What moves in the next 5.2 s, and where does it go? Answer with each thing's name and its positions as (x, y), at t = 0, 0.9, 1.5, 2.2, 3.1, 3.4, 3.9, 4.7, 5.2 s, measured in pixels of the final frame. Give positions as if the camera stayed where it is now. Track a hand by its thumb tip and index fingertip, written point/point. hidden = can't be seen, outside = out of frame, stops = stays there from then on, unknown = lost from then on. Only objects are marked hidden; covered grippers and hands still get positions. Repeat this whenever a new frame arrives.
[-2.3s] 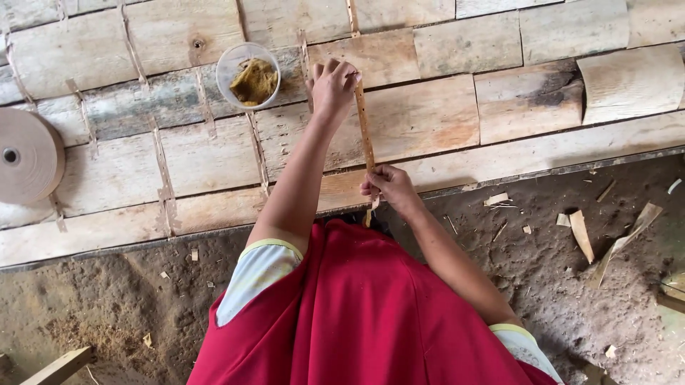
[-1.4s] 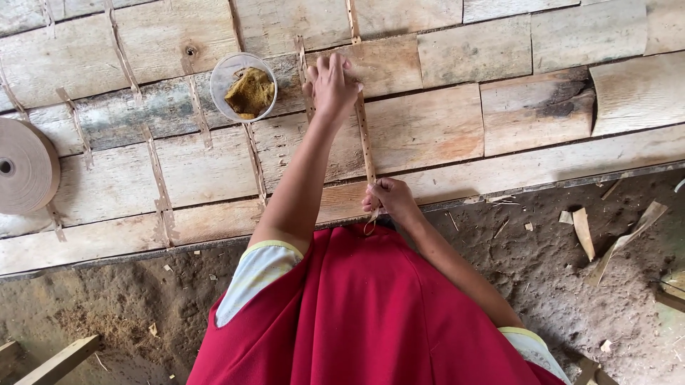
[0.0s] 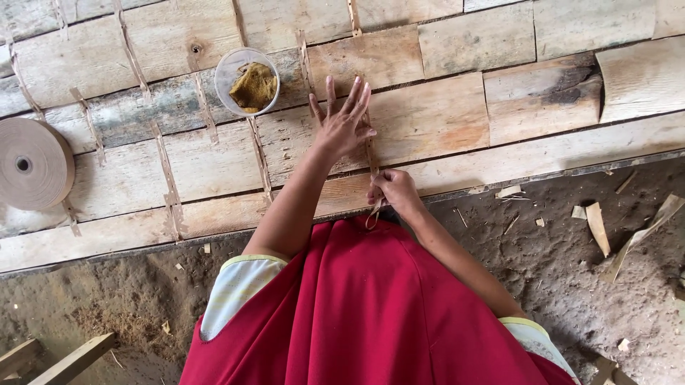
perforated brown paper tape strip: (371, 158) (376, 183) (375, 195) (377, 197) (380, 192) (407, 167) (395, 159) (396, 150) (393, 173)
left hand: (375, 132)/(369, 86) (379, 149)/(381, 125) (379, 161)/(381, 132) (381, 168)/(381, 128) (376, 179)/(382, 130) (381, 185)/(379, 129) (376, 188)/(374, 132) (378, 190)/(373, 132) (383, 181)/(365, 122)
right hand: (371, 175)/(372, 186) (376, 175)/(373, 182) (378, 177)/(375, 188) (379, 182)/(380, 189) (378, 157)/(383, 165) (384, 98)/(411, 85) (349, 96)/(378, 81) (353, 76)/(382, 62) (363, 110)/(383, 91)

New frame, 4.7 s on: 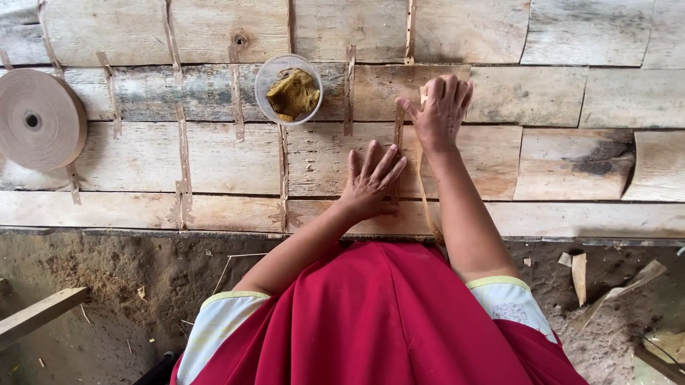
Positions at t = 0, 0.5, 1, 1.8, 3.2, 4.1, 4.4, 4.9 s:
perforated brown paper tape strip: (422, 182) (413, 203) (412, 219) (400, 207) (324, 71) (192, 109) (253, 145) (462, 174)
left hand: (395, 216)/(403, 160) (401, 207)/(397, 148) (393, 203)/(401, 134) (408, 185)/(399, 141) (265, 108)/(266, 105) (102, 81)/(78, 63) (234, 124)/(154, 76) (459, 114)/(462, 100)
right hand: (395, 98)/(427, 90) (397, 134)/(423, 121) (398, 176)/(421, 159) (419, 180)/(414, 170) (282, 145)/(273, 110) (262, 140)/(263, 95) (266, 182)/(270, 170) (452, 221)/(451, 226)

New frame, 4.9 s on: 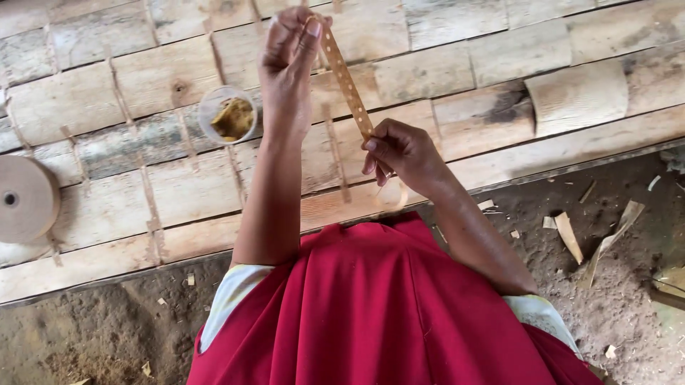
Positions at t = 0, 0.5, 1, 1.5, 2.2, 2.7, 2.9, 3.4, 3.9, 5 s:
perforated brown paper tape strip: (351, 94) (397, 107) (391, 118) (389, 118) (394, 123) (393, 130) (394, 131) (396, 158) (397, 166) (405, 127)
left hand: (318, 36)/(316, 24) (385, 59)/(381, 57) (382, 70)/(381, 68) (379, 78)/(372, 63) (388, 91)/(392, 77) (392, 105)/(391, 80) (395, 113)/(391, 79) (397, 118)/(395, 99) (399, 137)/(396, 101) (390, 140)/(393, 102)
right hand: (369, 146)/(371, 152) (402, 136)/(401, 142) (390, 139)/(388, 144) (390, 135)/(388, 140) (391, 135)/(389, 141) (390, 142)/(389, 150) (392, 143)/(390, 150) (389, 138)/(390, 149) (389, 140)/(392, 151) (406, 106)/(404, 113)

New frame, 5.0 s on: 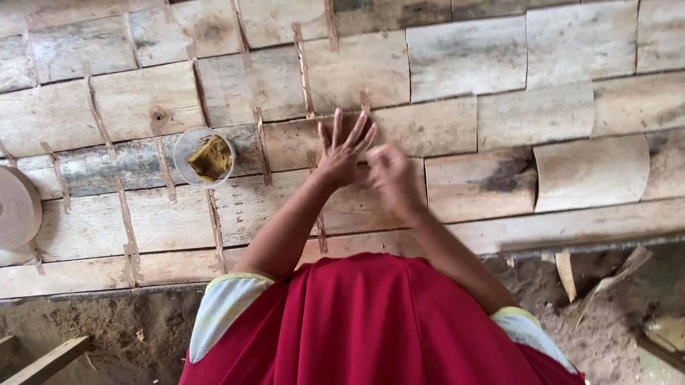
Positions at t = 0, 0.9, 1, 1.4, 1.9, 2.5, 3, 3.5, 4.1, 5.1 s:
perforated brown paper tape strip: (375, 176) (370, 81) (370, 80) (370, 94) (369, 111) (385, 115) (398, 147) (363, 177) (234, 181) (193, 166)
left hand: (369, 165)/(375, 124) (366, 182)/(359, 123) (365, 182)/(359, 122) (364, 184)/(356, 123) (357, 174)/(344, 109) (356, 156)/(356, 92) (402, 159)/(387, 107) (338, 161)/(333, 155) (157, 180)/(156, 179) (155, 168)/(155, 165)
right hand: (378, 153)/(375, 159) (348, 105)/(370, 83) (348, 98)/(371, 82) (350, 94)/(373, 78) (357, 137)/(367, 112) (359, 155)/(374, 131) (408, 145)/(402, 142) (375, 195)/(378, 191) (302, 186)/(303, 186) (218, 169)/(217, 155)

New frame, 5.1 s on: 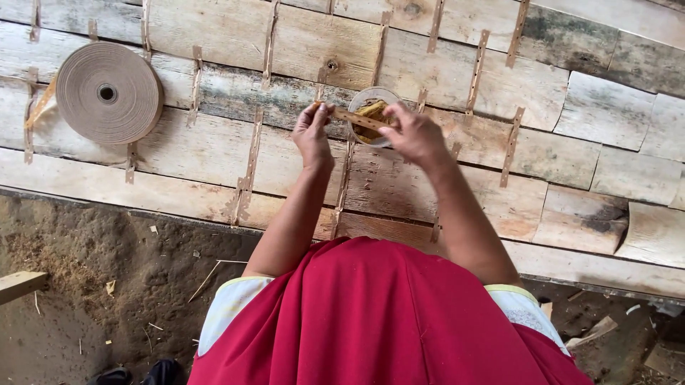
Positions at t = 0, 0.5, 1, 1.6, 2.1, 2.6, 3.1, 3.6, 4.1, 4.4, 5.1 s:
perforated brown paper tape strip: (362, 120) (354, 113) (372, 121) (358, 117) (360, 122) (458, 146) (585, 176) (592, 152) (542, 105) (530, 105) (529, 111)
left hand: (324, 105)/(321, 103) (328, 110)/(325, 109) (324, 108)/(321, 108) (322, 112)/(320, 112) (342, 111)/(347, 107) (451, 163)/(463, 155) (609, 160)/(637, 113) (620, 117)/(619, 114) (554, 68)/(550, 63) (539, 66)/(541, 61) (529, 74)/(540, 67)
right hand: (384, 133)/(388, 120) (365, 140)/(365, 121) (417, 131)/(414, 121) (359, 140)/(370, 111) (355, 149)/(370, 120) (392, 157)/(401, 111) (555, 203)/(543, 194) (568, 182)/(564, 187) (534, 132)/(529, 137) (522, 128)/(518, 134) (523, 133)/(520, 135)

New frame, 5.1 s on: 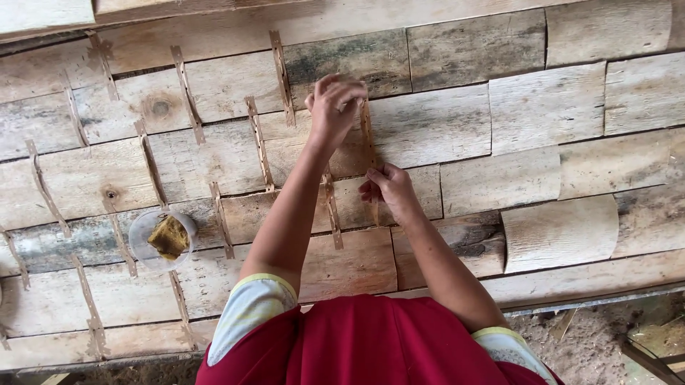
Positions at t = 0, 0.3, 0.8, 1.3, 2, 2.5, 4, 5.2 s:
perforated brown paper tape strip: (369, 144) (371, 154) (372, 165) (375, 171) (379, 192) (382, 211) hidden (408, 238)
left hand: (356, 99)/(362, 88) (372, 115)/(371, 98) (372, 125)/(371, 97) (372, 145)/(378, 101) (381, 170)/(380, 136) (381, 188)/(380, 134) (382, 179)/(366, 115) (422, 253)/(416, 216)
right hand: (370, 174)/(369, 176) (371, 176)/(371, 180) (374, 192)/(370, 199) (375, 195)/(371, 202) (374, 190)/(372, 204) (374, 193)/(373, 202) (365, 105)/(400, 70) (429, 241)/(424, 215)

